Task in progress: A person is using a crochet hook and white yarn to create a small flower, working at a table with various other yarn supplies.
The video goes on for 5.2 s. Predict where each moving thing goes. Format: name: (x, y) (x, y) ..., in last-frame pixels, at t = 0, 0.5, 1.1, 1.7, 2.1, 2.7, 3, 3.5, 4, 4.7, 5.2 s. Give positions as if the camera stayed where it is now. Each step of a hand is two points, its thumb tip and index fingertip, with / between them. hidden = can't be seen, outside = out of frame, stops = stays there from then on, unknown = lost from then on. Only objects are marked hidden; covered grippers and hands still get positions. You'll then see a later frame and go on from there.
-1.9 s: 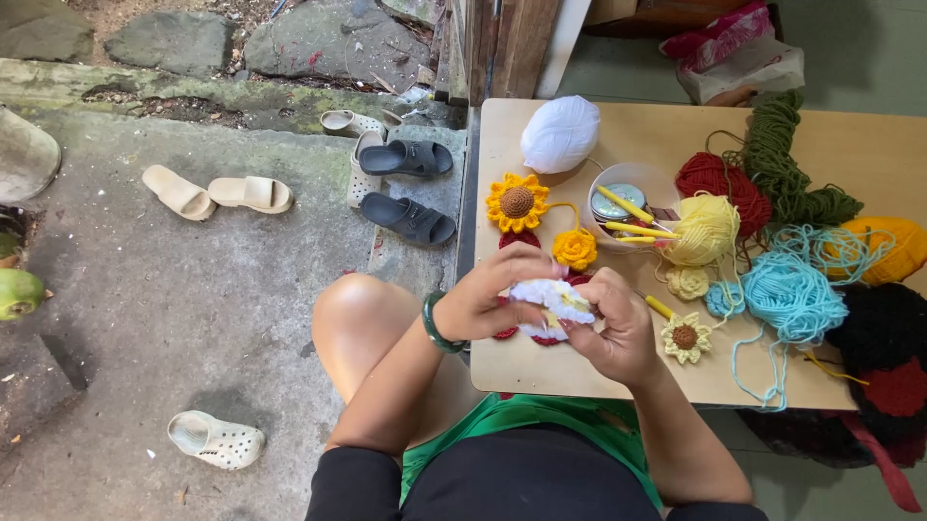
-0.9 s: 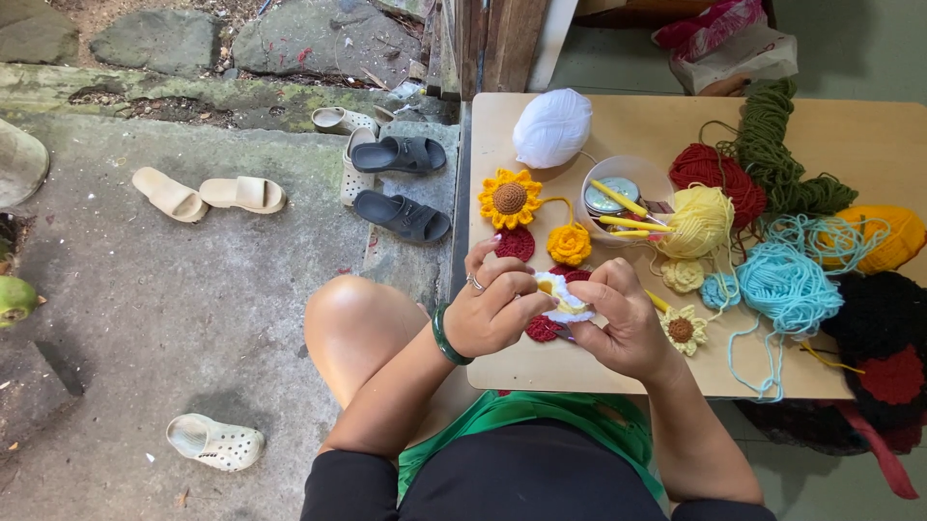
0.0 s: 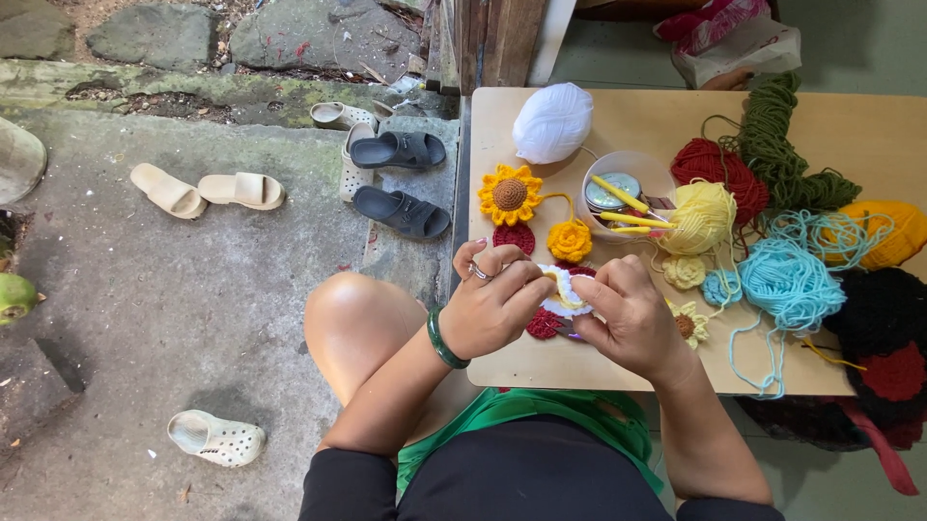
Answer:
white and yellow crochet flower: (562, 291) (565, 312) (561, 293) (559, 281) (552, 281) (563, 308) (561, 315) (566, 310) (567, 308) stops
left hand: (541, 284)/(547, 290) (546, 309)/(554, 310) (535, 298)/(547, 303) (532, 284)/(540, 295) (522, 290)/(523, 299) (549, 313)/(542, 322) (556, 322)/(547, 329) (551, 318)/(549, 331) (554, 314)/(553, 330) (552, 308)/(553, 313) (550, 309)/(546, 316)
right hand: (573, 303)/(566, 288) (570, 310)/(564, 291) (628, 297)/(615, 282) (588, 307)/(577, 300) (691, 327)/(690, 321) (618, 292)/(594, 303) (623, 292)/(578, 302) (615, 299)/(579, 310) (622, 300)/(580, 304) (635, 286)/(587, 288) (624, 303)/(586, 307)

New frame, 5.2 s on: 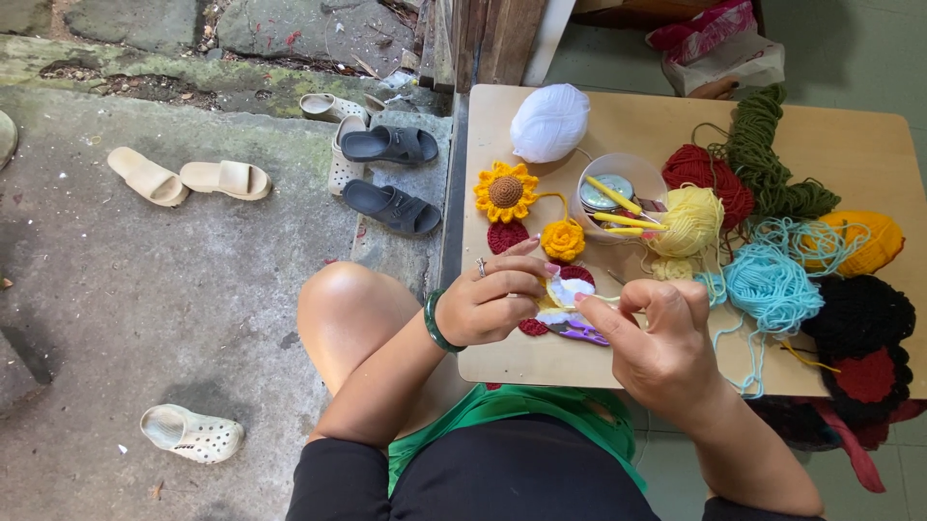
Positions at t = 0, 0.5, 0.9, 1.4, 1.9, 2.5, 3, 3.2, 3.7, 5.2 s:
right hand: (621, 302)/(584, 306) (618, 301)/(582, 306) (618, 301)/(584, 306) (624, 304)/(584, 313) (616, 300)/(581, 309) (618, 288)/(579, 307) (598, 286)/(574, 305) (597, 289)/(573, 309) (597, 290)/(571, 309) (587, 293)/(568, 309)

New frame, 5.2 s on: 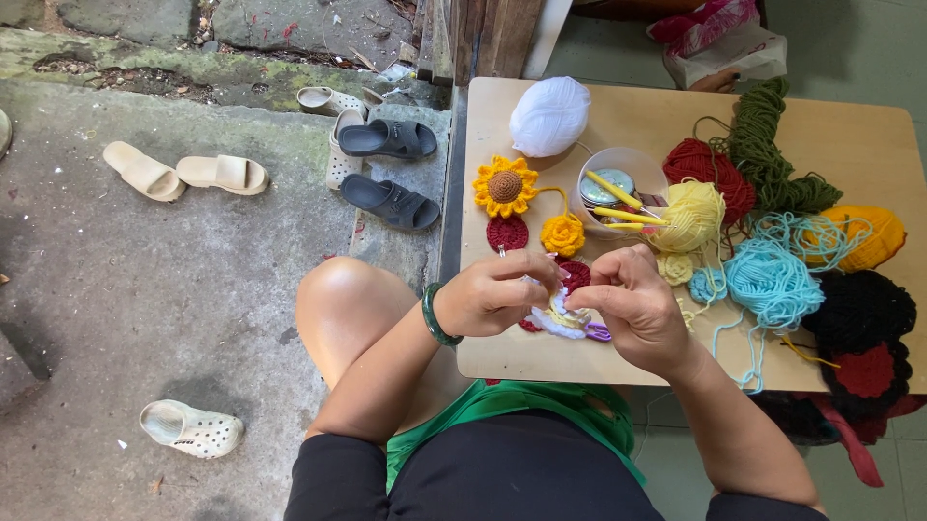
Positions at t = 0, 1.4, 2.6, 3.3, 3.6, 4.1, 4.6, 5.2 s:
white and yellow crochet flower: (559, 314) (554, 290) (536, 237) (543, 244) (545, 250) stops
left hand: (545, 300)/(548, 310) (529, 280)/(546, 291) (511, 254)/(511, 253) (521, 260)/(531, 265) (524, 262)/(532, 264) (518, 258)/(528, 257) (521, 259)/(531, 259) (523, 271)/(534, 277)
right hand: (586, 289)/(567, 306) (550, 313)/(557, 309) (565, 413)/(563, 414) (558, 307)/(548, 303) (543, 296)/(540, 278) (543, 295)/(542, 279) (544, 289)/(543, 278) (546, 286)/(544, 282)

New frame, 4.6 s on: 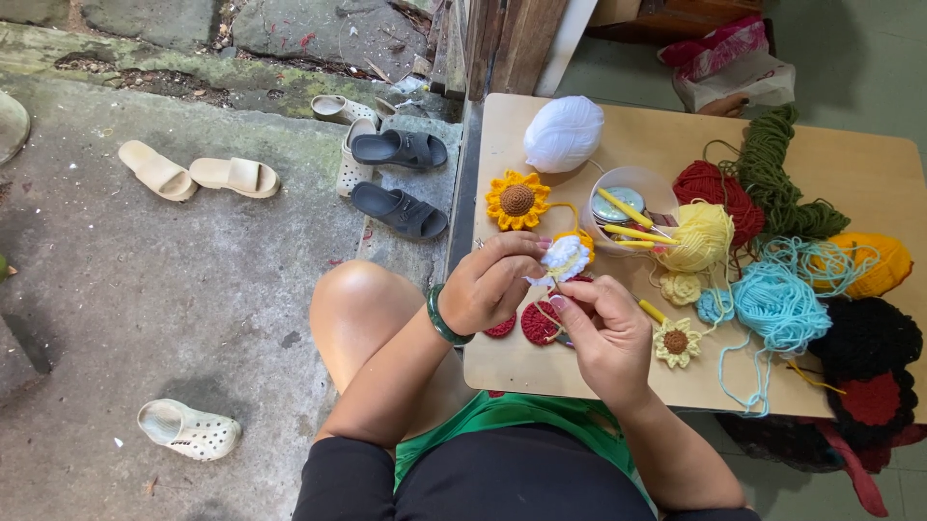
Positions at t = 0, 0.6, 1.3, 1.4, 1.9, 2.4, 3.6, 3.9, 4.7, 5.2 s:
white and yellow crochet flower: (562, 262) (561, 264) (573, 269) (572, 275) (569, 282) (572, 287) (576, 281) (575, 286) (577, 297) (565, 316)
left hand: (535, 268)/(546, 269) (537, 280)/(548, 286) (548, 293)/(547, 288) (542, 297)/(547, 293) (548, 287)/(551, 261) (554, 298)/(555, 284) (555, 311)/(550, 296) (555, 307)/(547, 290) (557, 314)/(587, 297) (557, 310)/(580, 298)
right hand: (557, 299)/(556, 288) (559, 296)/(557, 292) (565, 311)/(566, 301) (563, 312)/(565, 306) (566, 306)/(569, 308) (565, 318)/(570, 320) (570, 326)/(571, 320) (569, 324)/(572, 322) (601, 305)/(613, 307) (587, 270)/(581, 280)

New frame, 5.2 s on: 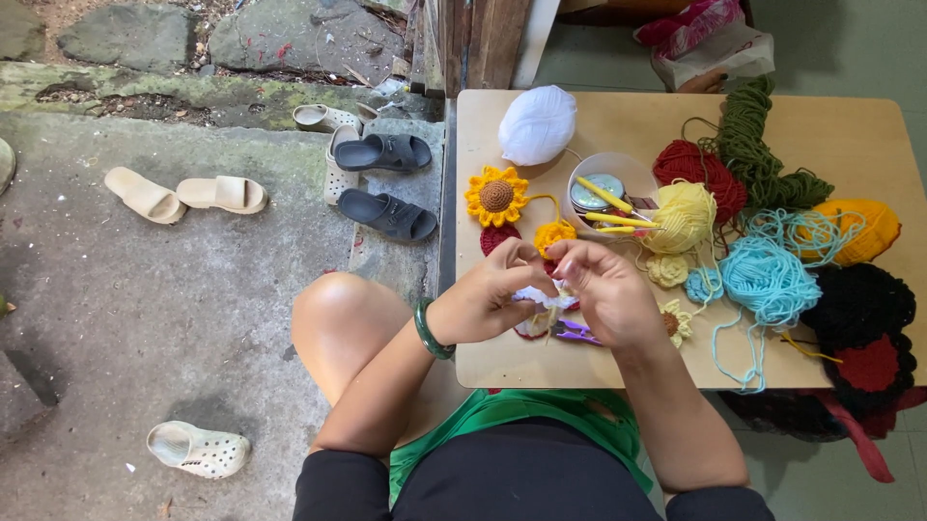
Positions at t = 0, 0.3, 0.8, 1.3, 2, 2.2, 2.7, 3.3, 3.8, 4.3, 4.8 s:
white and yellow crochet flower: (545, 308) (552, 336) (540, 337) (543, 336) (549, 320) (548, 320) (549, 324) (549, 326) (546, 333) (549, 313) (553, 310)
left hand: (537, 303)/(558, 289) (542, 344)/(567, 306) (533, 333)/(539, 319) (541, 333)/(548, 327) (539, 325)/(539, 335) (541, 326)/(541, 337) (543, 326)/(544, 337) (539, 330)/(544, 338) (538, 330)/(546, 336) (541, 311)/(548, 317) (547, 311)/(552, 319)
right hand: (566, 260)/(561, 270) (646, 206)/(625, 219) (754, 174)/(723, 192) (745, 200)/(736, 211) (603, 316)/(574, 320) (604, 314)/(572, 315) (597, 309)/(573, 318) (590, 310)/(572, 323) (581, 307)/(566, 320) (590, 301)/(592, 266) (666, 319)/(655, 260)

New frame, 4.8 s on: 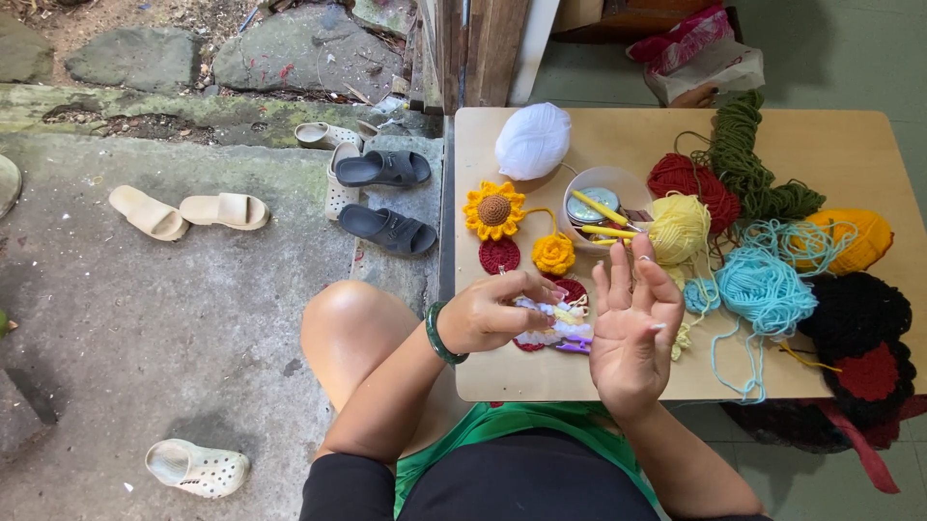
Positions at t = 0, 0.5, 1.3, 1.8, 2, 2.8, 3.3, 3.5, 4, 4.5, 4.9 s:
white and yellow crochet flower: (550, 320) (550, 320) (527, 241) (519, 241) (522, 245) (557, 279) (549, 285) (546, 291) (561, 317) (564, 301) (564, 303)
left hand: (545, 321)/(549, 329) (544, 318)/(548, 325) (521, 266)/(516, 257) (514, 262)/(510, 258) (515, 265)/(512, 265) (540, 295)/(521, 269) (537, 297)/(525, 285) (534, 302)/(522, 284) (551, 314)/(566, 296) (539, 312)/(552, 311) (545, 317)/(558, 316)
right hand: (659, 327)/(648, 270) (547, 350)/(598, 285) (570, 383)/(577, 393) (553, 367)/(552, 379) (565, 339)/(546, 343) (571, 291)/(576, 265) (568, 294)/(573, 294) (567, 300)/(567, 303) (570, 324)/(563, 335) (585, 308)/(575, 301) (588, 305)/(578, 298)

